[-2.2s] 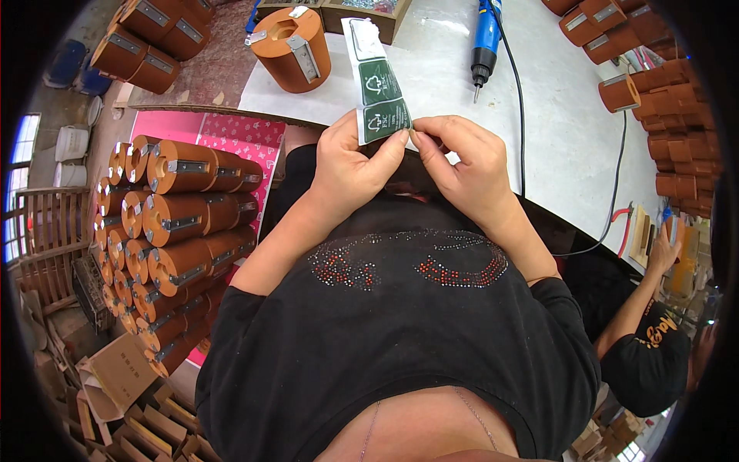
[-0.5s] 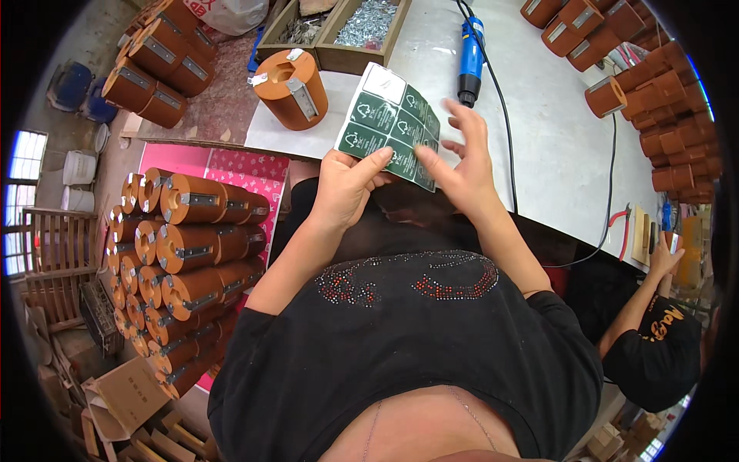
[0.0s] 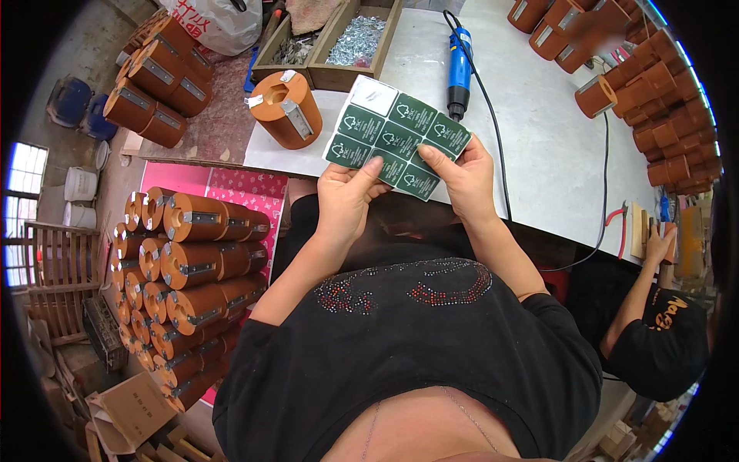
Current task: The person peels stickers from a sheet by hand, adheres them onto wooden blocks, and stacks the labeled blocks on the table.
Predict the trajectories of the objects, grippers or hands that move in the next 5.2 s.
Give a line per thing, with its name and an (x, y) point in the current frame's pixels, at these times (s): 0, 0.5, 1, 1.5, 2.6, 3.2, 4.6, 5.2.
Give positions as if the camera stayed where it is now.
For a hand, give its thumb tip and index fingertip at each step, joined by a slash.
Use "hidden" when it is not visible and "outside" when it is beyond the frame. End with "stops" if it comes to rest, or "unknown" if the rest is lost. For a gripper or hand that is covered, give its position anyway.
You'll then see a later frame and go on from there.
green sticker sheet: (396, 137) (374, 160) (331, 152) (290, 123) outside hidden hidden hidden
left hand: (380, 160)/(381, 147) (337, 145)/(336, 124) (302, 153)/(303, 134) (242, 133)/(261, 128) (293, 155)/(278, 140) stops
right hand: (424, 146)/(431, 130) (427, 169)/(426, 159) (377, 141)/(378, 143) (324, 90)/(329, 109) outside outside outside outside

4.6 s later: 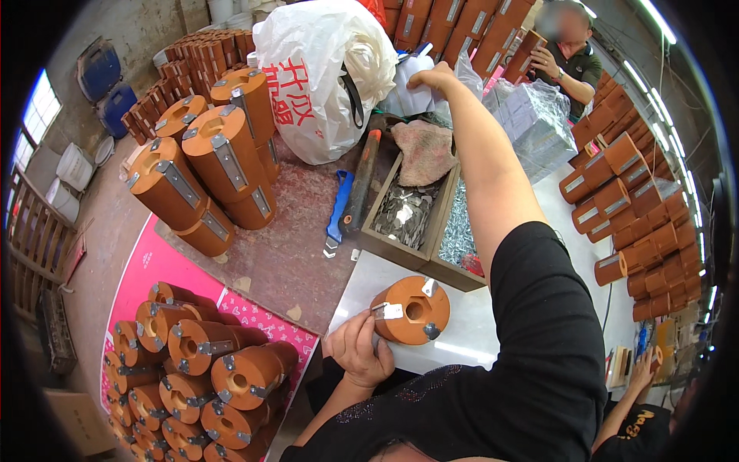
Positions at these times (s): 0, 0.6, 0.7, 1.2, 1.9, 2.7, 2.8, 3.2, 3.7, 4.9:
green sticker sheet: hidden hidden hidden hidden hidden (561, 375) (539, 408) (517, 394) (508, 376) (512, 387)
white paper wrapper: (410, 89) (397, 98) (393, 107) hidden hidden hidden hidden hidden hidden hidden
left hand: (381, 337)/(370, 318) (378, 336)/(368, 315) (379, 336)/(368, 314) (378, 335)/(367, 313) (379, 334)/(368, 312) (433, 388)/(435, 366) (471, 384)/(471, 352) (469, 370)/(475, 343) (447, 364)/(446, 345) (458, 366)/(447, 336)
right hand: (409, 84)/(432, 74) (410, 103)/(399, 73) (408, 108)/(393, 81) (398, 73)/(405, 58) (407, 56)/(411, 48) (537, 322)/(550, 319) (507, 349)/(515, 346) (472, 371)/(479, 361) (462, 369)/(464, 365) (473, 368)/(474, 362)

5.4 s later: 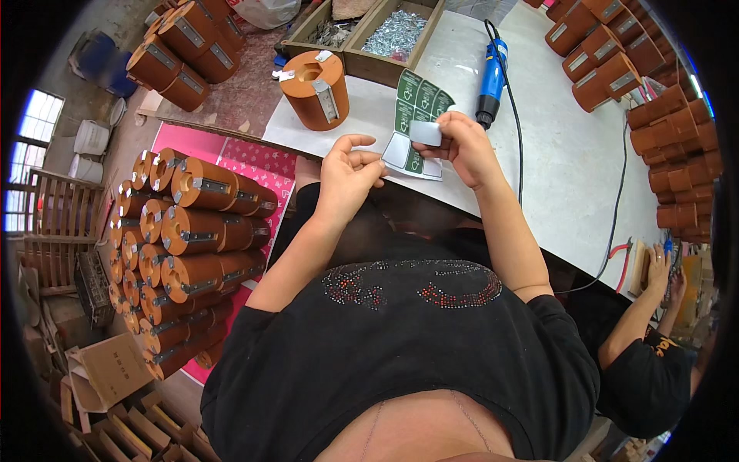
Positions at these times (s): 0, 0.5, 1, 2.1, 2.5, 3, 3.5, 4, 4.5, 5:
green sticker sheet: (418, 122) (423, 146) stops
round wooden block with metal brackets: (315, 90) (315, 90) (315, 90) (361, 121) (360, 126) (362, 133) (362, 142) (365, 151) (328, 128) (244, 86)
green sticker: (425, 133) (376, 141) (389, 143) (382, 118) (380, 121) (378, 130) (370, 141) (382, 155) hidden hidden
left hand: (381, 163)/(370, 139) (379, 150)/(386, 160) (378, 155)/(357, 129) (349, 114)/(351, 88) (353, 122)/(348, 93) (376, 150)/(348, 95) (340, 114)/(355, 95) (367, 139)/(351, 104) (287, 131)/(283, 108) (244, 192)/(229, 180)
right hand: (440, 123)/(432, 125) (397, 169)/(394, 150) (399, 143)/(402, 138) (382, 100)/(391, 104) (377, 106)/(388, 106) (378, 110)/(395, 93) (354, 163)/(387, 73) (382, 118)/(377, 84) (327, 155)/(336, 64) (237, 101)/(245, 38)

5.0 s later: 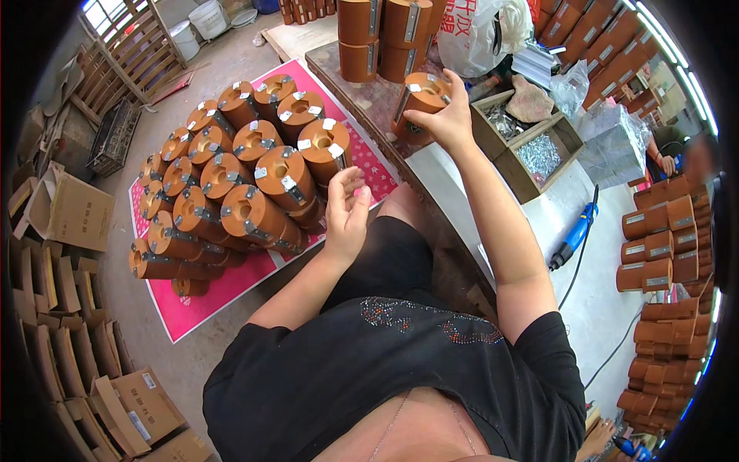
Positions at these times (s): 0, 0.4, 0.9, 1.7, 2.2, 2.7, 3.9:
round wooden block with metal brackets: (324, 148) (324, 148) (329, 147) (477, 192) (496, 173) (501, 180) (501, 180)
left hand: (365, 191)/(356, 169) (401, 214)/(393, 189) (337, 161)/(320, 141) (463, 176)/(480, 160) (482, 164)/(501, 153) (486, 176)/(499, 155) (488, 286)/(493, 279)
right hand: (407, 114)/(448, 71) (397, 107)/(431, 66) (482, 138)/(480, 139) (493, 263)/(501, 254) (481, 281)/(500, 257) (485, 288)/(496, 275) (498, 296)/(504, 290)

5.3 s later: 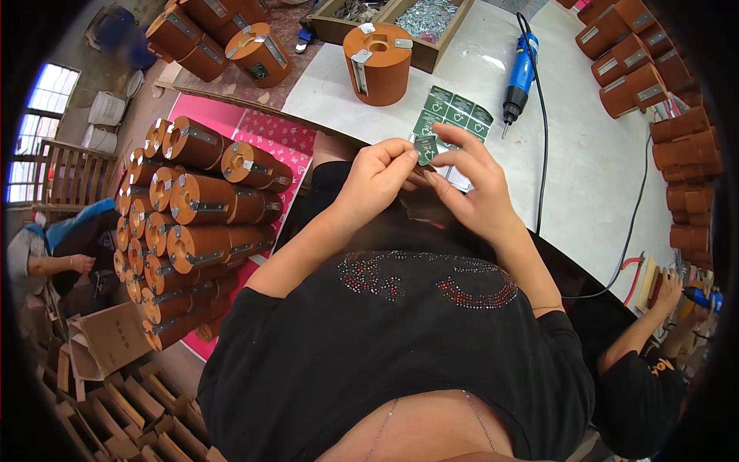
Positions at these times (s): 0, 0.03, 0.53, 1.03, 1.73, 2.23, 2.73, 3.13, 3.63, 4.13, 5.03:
round wooden block with metal brackets: (378, 64) (378, 64) (378, 64) (379, 60) (378, 59) (380, 59) (384, 54) (377, 63) (376, 67) (374, 66) (411, 112)
green sticker: (425, 149) (424, 149) (412, 130) (397, 85) (395, 93) (396, 94) (387, 86) (380, 79) (373, 85) (371, 76) (409, 109)
left hand: (415, 152)/(426, 160) (415, 152)/(426, 159) (404, 144)/(407, 142) (390, 99)/(339, 50) (396, 92)/(352, 45) (393, 82)/(353, 44) (412, 78)/(358, 40) (374, 60)/(360, 39) (361, 45)/(369, 30) (334, 49)/(350, 40) (427, 137)/(372, 45)
right hand: (434, 174)/(440, 158) (433, 174)/(439, 156) (419, 128)/(423, 126) (404, 87)/(409, 84) (398, 87)/(406, 85) (397, 85)/(412, 79) (400, 84)/(418, 73) (383, 89)/(421, 64) (381, 110)/(414, 37) (369, 78)/(398, 38) (410, 105)/(418, 59)

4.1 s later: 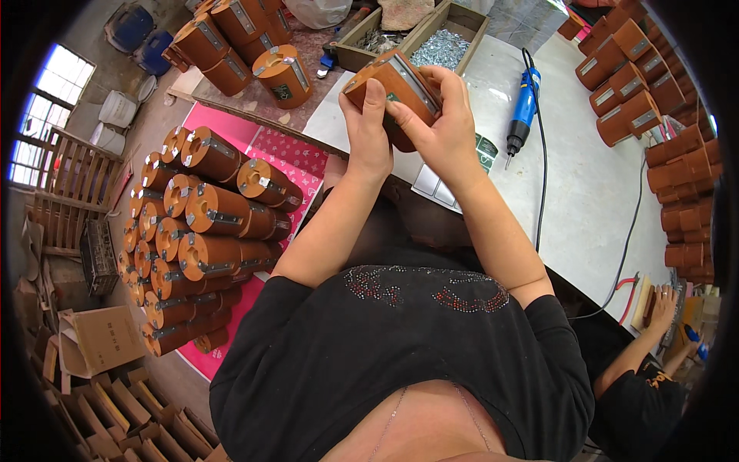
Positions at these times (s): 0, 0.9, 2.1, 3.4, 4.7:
round wooden block with metal brackets: (395, 99) (426, 143) (368, 122) (298, 35) (298, 35)
round wooden block with metal brackets: (262, 181) (262, 181) (262, 181) (262, 181) (365, 118)
green sticker: (391, 109) (424, 141) (383, 142) hidden hidden
left hand: (360, 81)/(373, 72) (440, 167)/(392, 79) (317, 103)/(305, 73) (289, 158)/(258, 141) (375, 146)/(352, 109)
right hand: (390, 110)/(417, 75) (425, 137)/(433, 95) (373, 114)/(380, 60) (357, 50)/(357, 45) (477, 156)/(488, 140)

